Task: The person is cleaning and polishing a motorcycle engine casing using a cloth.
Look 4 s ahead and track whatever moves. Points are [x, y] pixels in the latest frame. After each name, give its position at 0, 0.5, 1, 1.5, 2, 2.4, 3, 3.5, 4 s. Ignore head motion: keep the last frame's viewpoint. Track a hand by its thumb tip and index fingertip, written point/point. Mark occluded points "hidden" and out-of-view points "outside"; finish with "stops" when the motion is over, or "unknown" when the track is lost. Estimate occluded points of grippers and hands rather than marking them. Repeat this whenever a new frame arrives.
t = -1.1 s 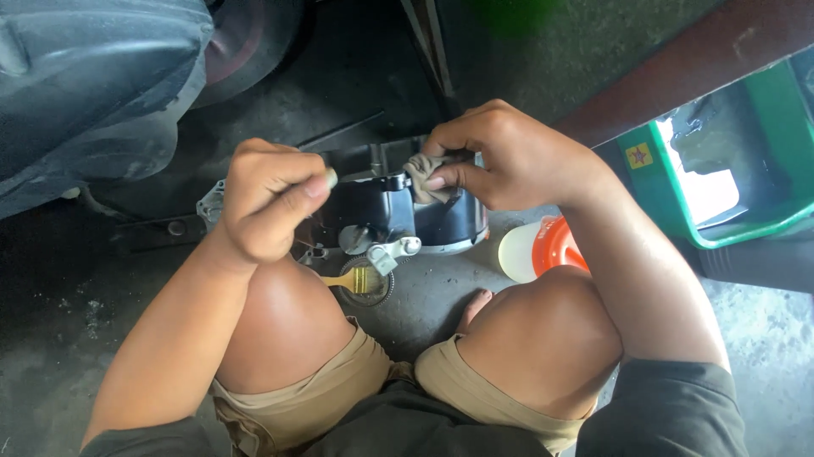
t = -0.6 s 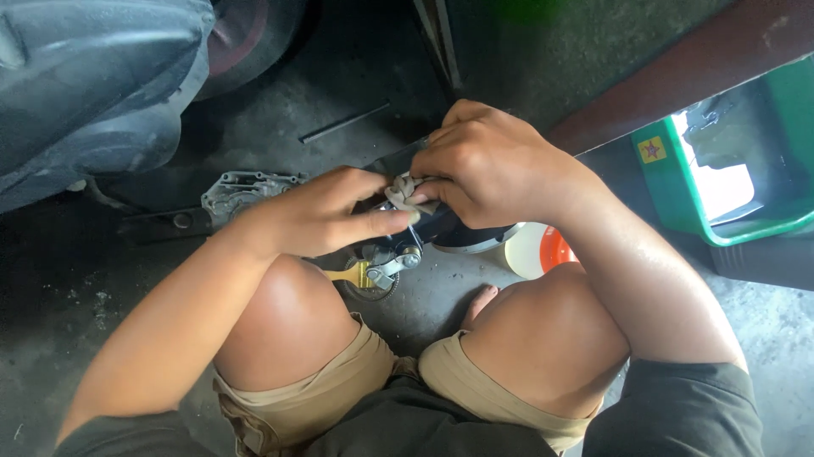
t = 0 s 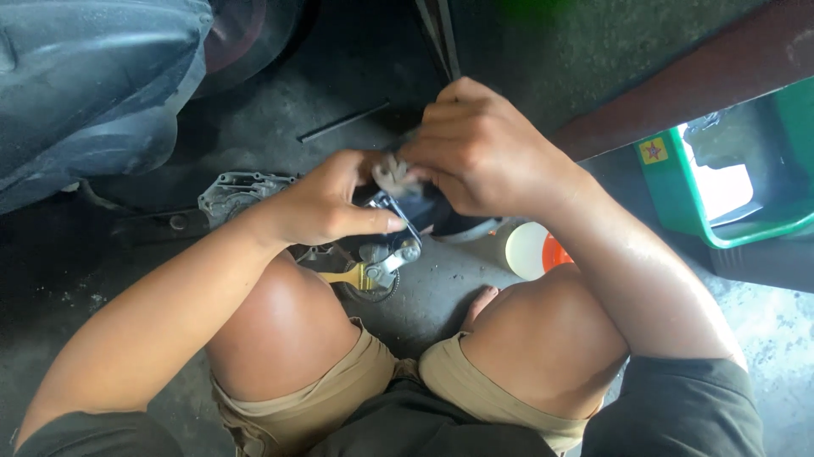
black engine casing: [413, 213] [392, 121] [382, 110] [350, 104] [319, 101] [327, 99] [326, 97] [324, 99] [359, 128]
beige cloth: [394, 175] [394, 146] [355, 136] [369, 105] [371, 127] [383, 90] [386, 91] [382, 118] [378, 102]
left hand: [404, 223]/[422, 205] [376, 178]/[375, 154] [359, 174]/[364, 134] [323, 159]/[321, 137] [274, 162]/[289, 126] [292, 168]/[301, 135] [285, 163]/[296, 126] [285, 168]/[293, 125] [330, 187]/[341, 161]
right hand: [404, 160]/[409, 162] [409, 132]/[385, 120] [417, 199]/[334, 130] [389, 188]/[354, 102] [376, 182]/[354, 135] [398, 121]/[366, 104] [398, 130]/[379, 124] [406, 139]/[386, 132] [411, 134]/[373, 135]

